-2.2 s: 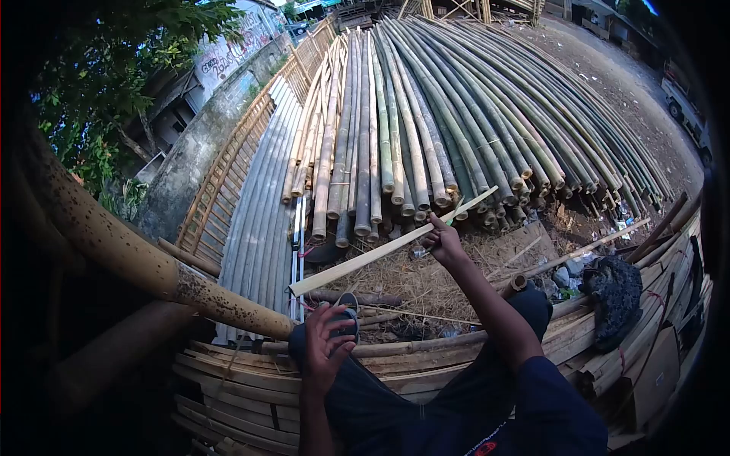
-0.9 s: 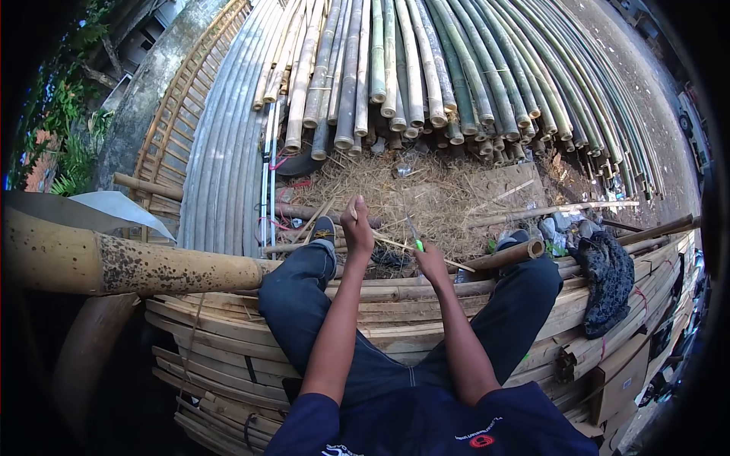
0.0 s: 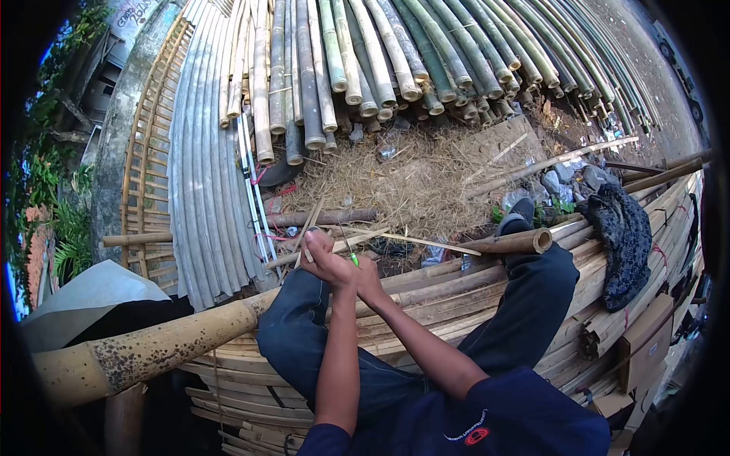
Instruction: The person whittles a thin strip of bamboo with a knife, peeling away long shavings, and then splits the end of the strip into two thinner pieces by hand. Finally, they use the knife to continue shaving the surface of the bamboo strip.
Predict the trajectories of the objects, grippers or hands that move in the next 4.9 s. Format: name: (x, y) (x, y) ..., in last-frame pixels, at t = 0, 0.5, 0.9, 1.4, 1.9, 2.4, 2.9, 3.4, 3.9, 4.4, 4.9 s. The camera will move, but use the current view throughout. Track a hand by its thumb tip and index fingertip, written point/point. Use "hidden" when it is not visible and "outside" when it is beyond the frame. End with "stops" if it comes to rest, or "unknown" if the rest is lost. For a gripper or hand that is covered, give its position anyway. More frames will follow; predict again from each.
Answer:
flat bamboo strip: (348, 242) (349, 222) (353, 224) (363, 224) (341, 217) (346, 213) (356, 210) (361, 208) (361, 207) (351, 211) (353, 211)
knife with green handle: (354, 258) (350, 246) (365, 248) (366, 247) (354, 255) (364, 243) (369, 236) (370, 244) (387, 247) (354, 255) (356, 247)
left hand: (308, 229)/(323, 249) (292, 228)/(309, 249) (306, 229)/(322, 248) (336, 221)/(347, 239) (297, 220)/(310, 239) (309, 216)/(320, 237) (311, 214)/(322, 236) (329, 209)/(333, 233) (342, 211)/(340, 231) (300, 211)/(318, 230) (297, 211)/(314, 230)
right hand: (347, 258)/(351, 265) (349, 243)/(354, 252) (361, 250)/(366, 256) (364, 244)/(367, 251) (346, 256)/(351, 261) (362, 244)/(366, 250) (371, 236)/(375, 241) (364, 245)/(368, 254) (384, 249)/(386, 259) (348, 254)/(355, 263) (352, 249)/(353, 255)

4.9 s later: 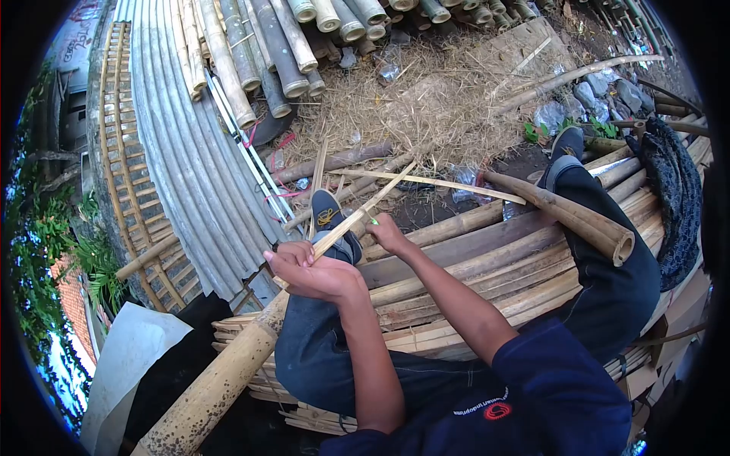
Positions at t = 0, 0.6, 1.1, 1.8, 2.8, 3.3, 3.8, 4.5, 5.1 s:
flat bamboo strip: (350, 221) (360, 214) (352, 212) (358, 210) (364, 206) (369, 210) (374, 206) (379, 199) (385, 197)
knife with green handle: (373, 220) (356, 237) (364, 247) (354, 236) (379, 215) (402, 211) (396, 205) (393, 204) (379, 204)
left hand: (266, 252)/(300, 268) (260, 251)/(290, 266) (259, 246)/(288, 262) (266, 241)/(297, 257) (284, 232)/(313, 254) (293, 233)/(323, 255) (293, 228)/(322, 255) (310, 226)/(329, 255) (319, 221)/(338, 252)
right hand: (367, 226)/(370, 231) (347, 242)/(353, 243) (352, 249)/(363, 259) (344, 235)/(351, 242) (363, 222)/(366, 232) (394, 214)/(399, 220) (385, 208)/(392, 215) (383, 215)/(391, 222) (373, 210)/(381, 216)

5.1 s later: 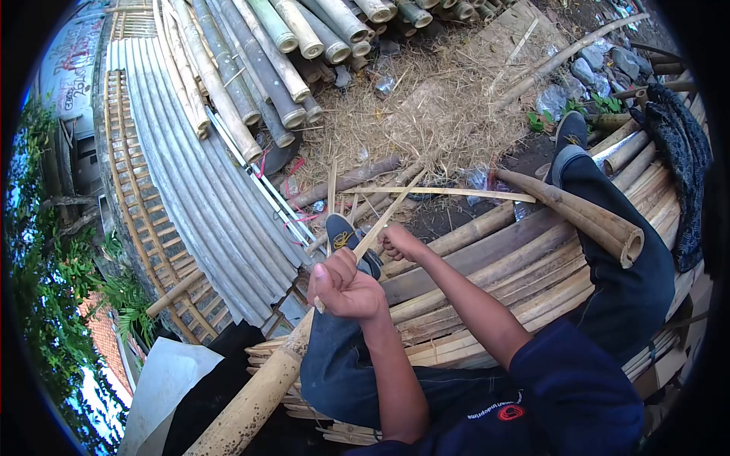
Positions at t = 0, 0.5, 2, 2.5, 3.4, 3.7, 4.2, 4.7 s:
flat bamboo strip: (373, 233) (368, 281) (301, 285) (312, 291) (299, 280) (297, 275) (302, 275) (303, 269)
knife with green handle: (386, 226) (434, 243) (388, 207) (405, 202) (384, 206) (400, 199) (438, 205) (386, 211)
left hand: (313, 265)/(336, 288) (309, 268)/(339, 271) (266, 247)/(261, 243) (279, 246)/(271, 243) (268, 242)/(259, 241) (268, 240)/(259, 240) (272, 237)/(261, 237) (275, 234)/(265, 235)
right hand: (381, 232)/(389, 237) (424, 248)/(434, 253) (384, 212)/(395, 210) (402, 205)/(409, 203) (386, 212)/(392, 209) (397, 206)/(405, 203) (434, 209)/(441, 208) (381, 214)/(388, 212)

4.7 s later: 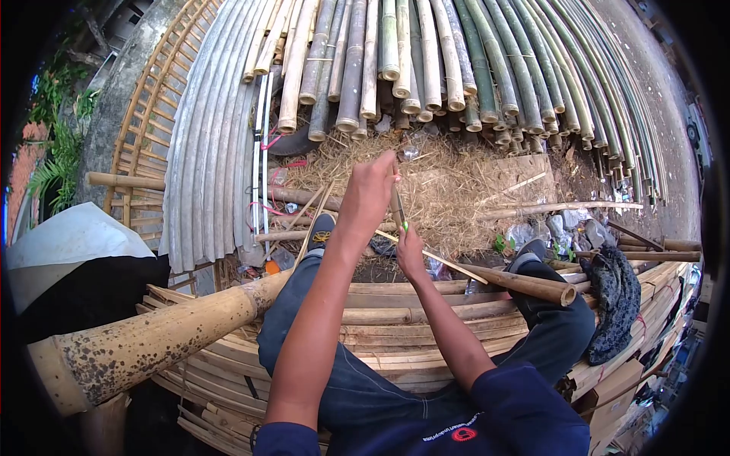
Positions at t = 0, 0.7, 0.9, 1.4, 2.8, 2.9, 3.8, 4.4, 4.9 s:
flat bamboo strip: (396, 205) (353, 209) (360, 211) (377, 215) (417, 193) (419, 194) (412, 187) (417, 180) (422, 174)
knife with green handle: (405, 225) (374, 193) (385, 201) (396, 217) (411, 242) (413, 244) (408, 226) (407, 222) (406, 230)
left hand: (397, 170)/(390, 166) (342, 154)/(337, 151) (353, 156)/(351, 157) (377, 159)/(373, 156) (406, 163)/(399, 162) (404, 163)/(398, 161) (412, 169)/(404, 166) (402, 162)/(403, 163) (409, 157)/(406, 156)
right hand: (402, 224)/(403, 227) (375, 194)/(382, 200) (379, 201)/(385, 208) (396, 215)/(399, 218) (411, 249)/(411, 246) (413, 248)/(413, 248) (404, 227)/(407, 231) (405, 222)/(407, 227) (404, 232)/(405, 236)

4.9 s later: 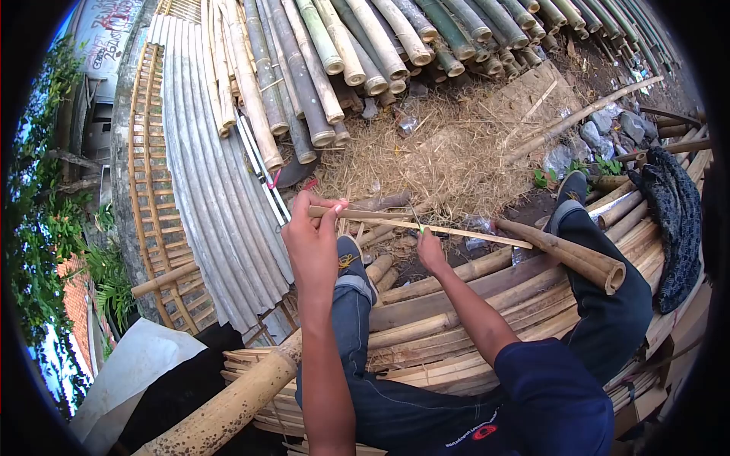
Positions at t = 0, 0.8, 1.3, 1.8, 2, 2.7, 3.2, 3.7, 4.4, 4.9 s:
flat bamboo strip: (363, 213) (366, 219) (363, 206) (362, 208) (357, 206) (361, 208) (369, 202) (374, 198) (381, 194) (389, 190)
knife with green handle: (421, 227) (424, 227) (414, 222) (401, 220) (386, 207) (429, 227) (432, 228) (422, 215) (439, 227) (429, 212)
left hand: (338, 202)/(333, 203) (333, 202)/(328, 205) (325, 196)/(320, 201) (310, 198)/(304, 202) (306, 196)/(302, 201) (309, 196)/(305, 199) (320, 192)/(315, 196) (328, 189)/(323, 191) (333, 184)/(329, 187) (347, 179)/(340, 184)
right hand: (418, 231)/(422, 232) (422, 230)/(426, 231) (411, 223)/(416, 221) (400, 223)/(406, 222) (386, 212)/(392, 211) (432, 230)/(434, 229) (432, 229)/(433, 230) (422, 219)/(427, 222) (438, 226)/(441, 227) (434, 216)/(434, 215)

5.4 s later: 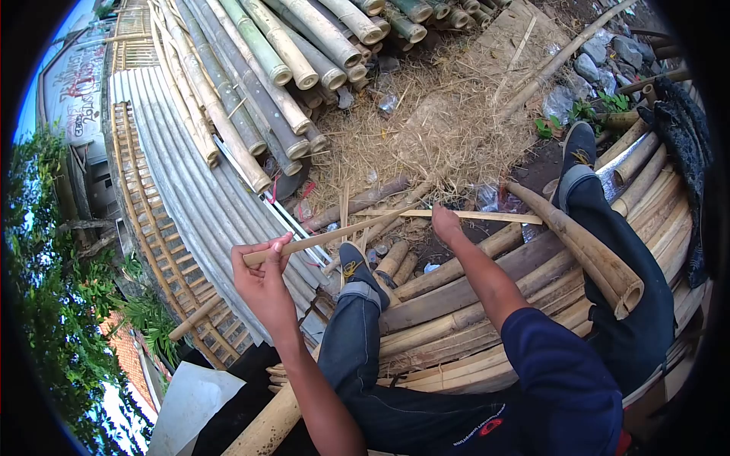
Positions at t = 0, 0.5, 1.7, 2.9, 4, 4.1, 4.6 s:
flat bamboo strip: (339, 233) (342, 228) (335, 333) (323, 336) (327, 332) stops
knife with green handle: (435, 205) (432, 201) (440, 268) (398, 247) (391, 258) (408, 246) (430, 239)
left hand: (273, 240)/(269, 245) (280, 235)/(274, 242) (292, 296)/(278, 307) (317, 316)/(319, 328) (319, 309)/(317, 330) (322, 312)/(318, 333) (319, 311)/(326, 324)
right hand: (434, 210)/(435, 211) (430, 202)/(432, 202) (442, 278)/(454, 268) (395, 249)/(402, 246) (391, 266)/(397, 261) (408, 251)/(414, 247) (428, 245)/(432, 235)

